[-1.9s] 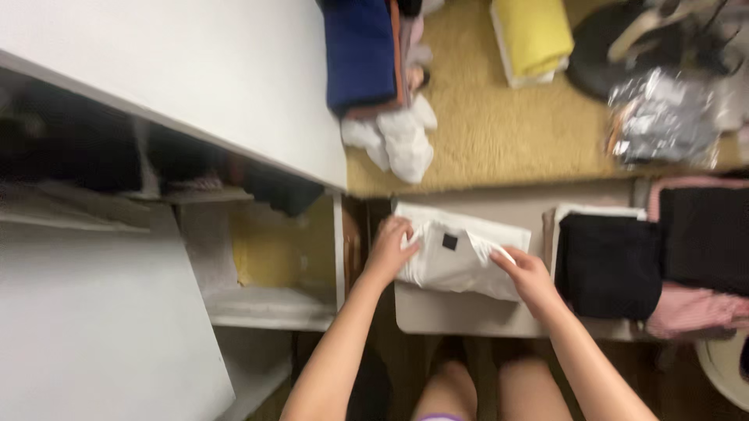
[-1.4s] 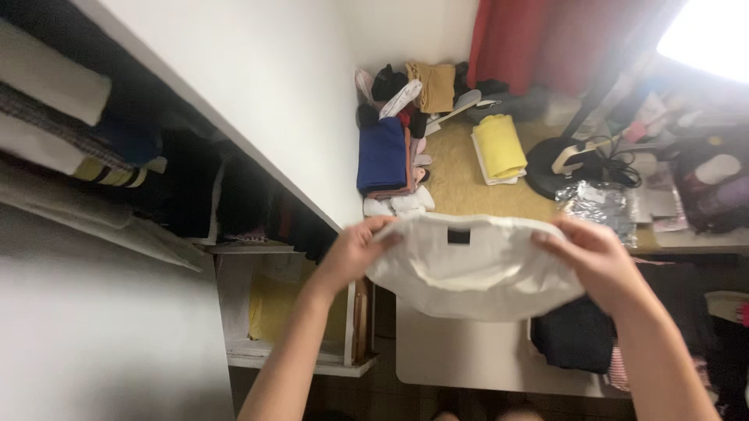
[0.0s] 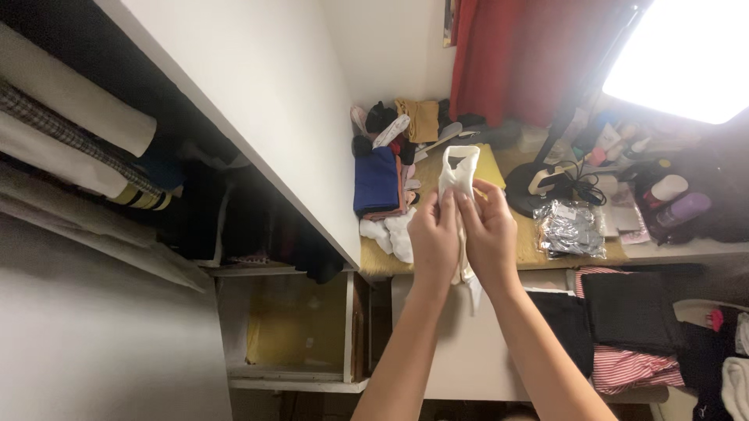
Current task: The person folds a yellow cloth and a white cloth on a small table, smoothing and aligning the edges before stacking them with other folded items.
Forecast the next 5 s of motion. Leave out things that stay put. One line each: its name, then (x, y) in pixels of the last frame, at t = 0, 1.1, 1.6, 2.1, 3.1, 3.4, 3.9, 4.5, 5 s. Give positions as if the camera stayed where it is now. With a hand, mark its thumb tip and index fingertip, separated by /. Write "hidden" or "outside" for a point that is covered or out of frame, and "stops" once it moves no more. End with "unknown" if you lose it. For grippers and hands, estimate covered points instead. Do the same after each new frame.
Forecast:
white sleeveless top: (460, 181) (467, 228) (467, 244) (472, 244) (445, 240) (434, 229) (441, 229) (420, 228) (433, 226)
left hand: (447, 192)/(452, 192) (463, 192)/(448, 161) (475, 207)/(475, 182) (457, 213)/(451, 186) (452, 187)/(451, 174) (437, 177)/(434, 164) (420, 176)/(416, 165) (414, 172)/(413, 161) (403, 168)/(398, 157)
right hand: (461, 197)/(468, 183) (485, 202)/(478, 175) (501, 215)/(489, 188) (499, 209)/(489, 192) (481, 234)/(492, 205) (470, 252)/(478, 227) (482, 237)/(487, 222) (454, 255)/(460, 237) (480, 223)/(483, 212)

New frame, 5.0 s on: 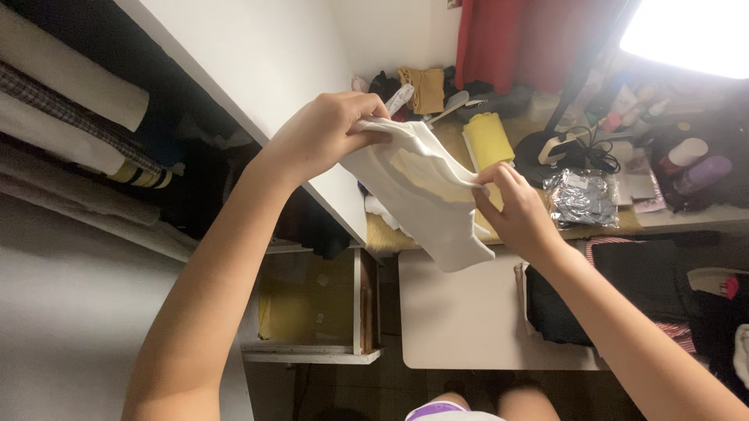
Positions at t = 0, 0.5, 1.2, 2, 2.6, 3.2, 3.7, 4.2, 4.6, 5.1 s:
white sleeveless top: (426, 196) (423, 199) (436, 192) (430, 218) (436, 292) (417, 284) (420, 290) stops
left hand: (391, 138)/(386, 126) (387, 141)/(383, 134) (392, 140)/(393, 131) (396, 187)/(398, 177) (359, 275)/(360, 275) (335, 290)/(333, 292) (336, 297)/(329, 293) (411, 277)/(414, 264) (404, 273)/(402, 268) (398, 274)/(393, 267)
right hand: (476, 193)/(479, 181) (483, 209)/(475, 202) (490, 197)/(508, 170) (480, 223)/(475, 216) (432, 262)/(434, 255) (465, 275)/(462, 263) (479, 274)/(476, 261) (477, 272)/(479, 265) (471, 268)/(477, 259) (472, 265)/(479, 258)

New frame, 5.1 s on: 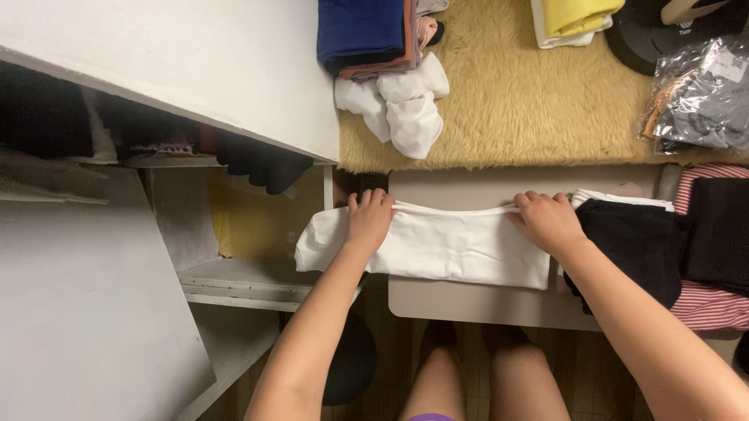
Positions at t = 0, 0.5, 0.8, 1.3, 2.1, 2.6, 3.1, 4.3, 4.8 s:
left hand: (396, 213)/(390, 202) (392, 208)/(382, 195) (383, 205)/(382, 193) (427, 272)/(435, 236) (315, 234)/(298, 233) (301, 229)/(296, 233) (305, 236)/(294, 235) (298, 240)/(299, 239) (446, 279)/(449, 250)
right hand: (509, 215)/(521, 204) (534, 213)/(534, 201) (538, 217)/(532, 195) (470, 268)/(470, 229) (479, 276)/(487, 232) (482, 269)/(487, 230) (529, 226)/(525, 199) (524, 203)/(531, 186) (523, 215)/(532, 199)

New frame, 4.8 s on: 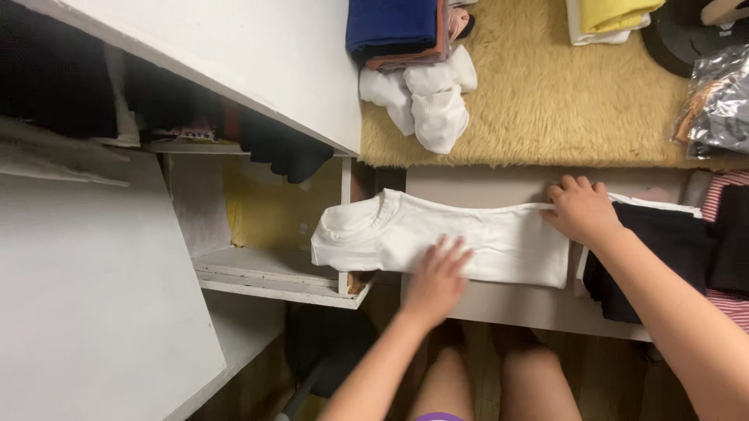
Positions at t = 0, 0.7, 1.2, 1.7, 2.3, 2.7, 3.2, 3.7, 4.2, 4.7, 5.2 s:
white sleeveless top: (438, 232) (435, 237) (437, 238) (417, 238) (405, 232) (468, 232) (461, 231) (467, 232) (465, 235) (461, 221) (465, 230)
left hand: (466, 277)/(471, 248) (477, 250)/(480, 227) (544, 276)/(509, 228) (464, 261)/(462, 234) (439, 236)/(425, 227) (474, 236)/(465, 228) (484, 238)/(478, 227) (469, 218)/(452, 215) (458, 204)/(446, 201) (493, 270)/(498, 231) (465, 265)/(467, 228)
right hand: (547, 216)/(557, 200) (542, 222)/(530, 220) (543, 208)/(530, 214) (498, 218)/(476, 205) (486, 224)/(480, 208) (534, 231)/(531, 216) (551, 231)/(552, 225) (526, 225)/(525, 213) (524, 226)/(530, 216) (503, 277)/(510, 239) (504, 268)/(525, 232)

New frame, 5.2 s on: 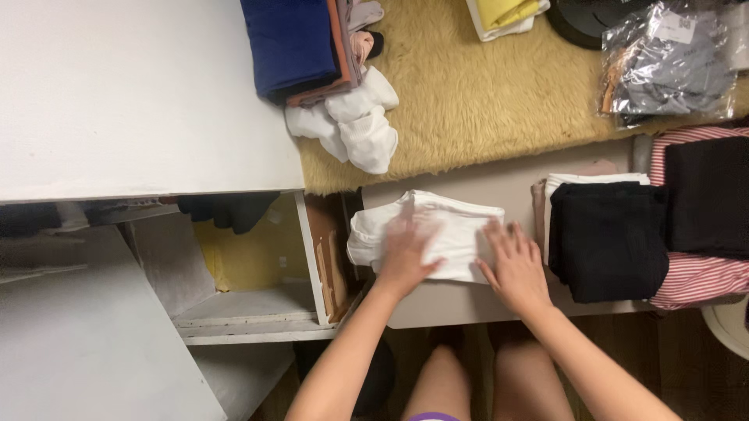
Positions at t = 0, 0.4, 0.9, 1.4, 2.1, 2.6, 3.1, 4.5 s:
white sleeveless top: (431, 232) (429, 235) (446, 233) (442, 236) (460, 229) (466, 221) (475, 229) (477, 233)
left hand: (438, 265)/(433, 229) (353, 246)/(369, 250) (366, 251)/(360, 248) (372, 247)/(368, 253) (422, 251)/(412, 252) (485, 250)/(468, 244) (465, 262)/(478, 245) (452, 253)/(416, 228)
right hand: (474, 262)/(486, 222) (481, 230)/(498, 228) (510, 218)/(528, 213) (427, 240)/(427, 203) (441, 244)/(435, 210) (477, 236)/(476, 214) (494, 231)/(492, 230) (476, 257)/(488, 223)

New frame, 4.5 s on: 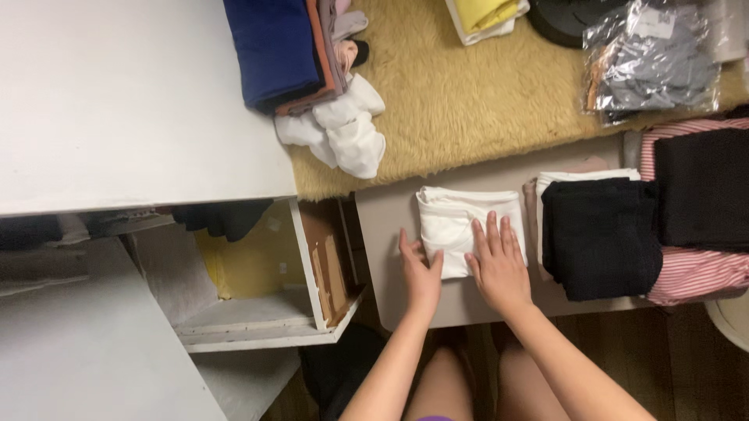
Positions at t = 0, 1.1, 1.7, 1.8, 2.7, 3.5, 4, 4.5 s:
white sleeveless top: (468, 230) (472, 225) (447, 233) (444, 232) (432, 237) (457, 237) (432, 235) (424, 237)
left hand: (445, 251)/(409, 228) (451, 254)/(426, 231) (373, 257)/(379, 251) (380, 261)/(368, 251) (363, 259)/(356, 257) (463, 255)/(471, 225) (471, 247)/(468, 220) (452, 237)/(441, 230)
right hand: (467, 254)/(478, 220) (475, 247)/(503, 220) (424, 260)/(429, 250) (430, 251)/(444, 235) (474, 237)/(476, 222) (542, 236)/(555, 219) (495, 257)/(510, 224) (484, 254)/(498, 232)

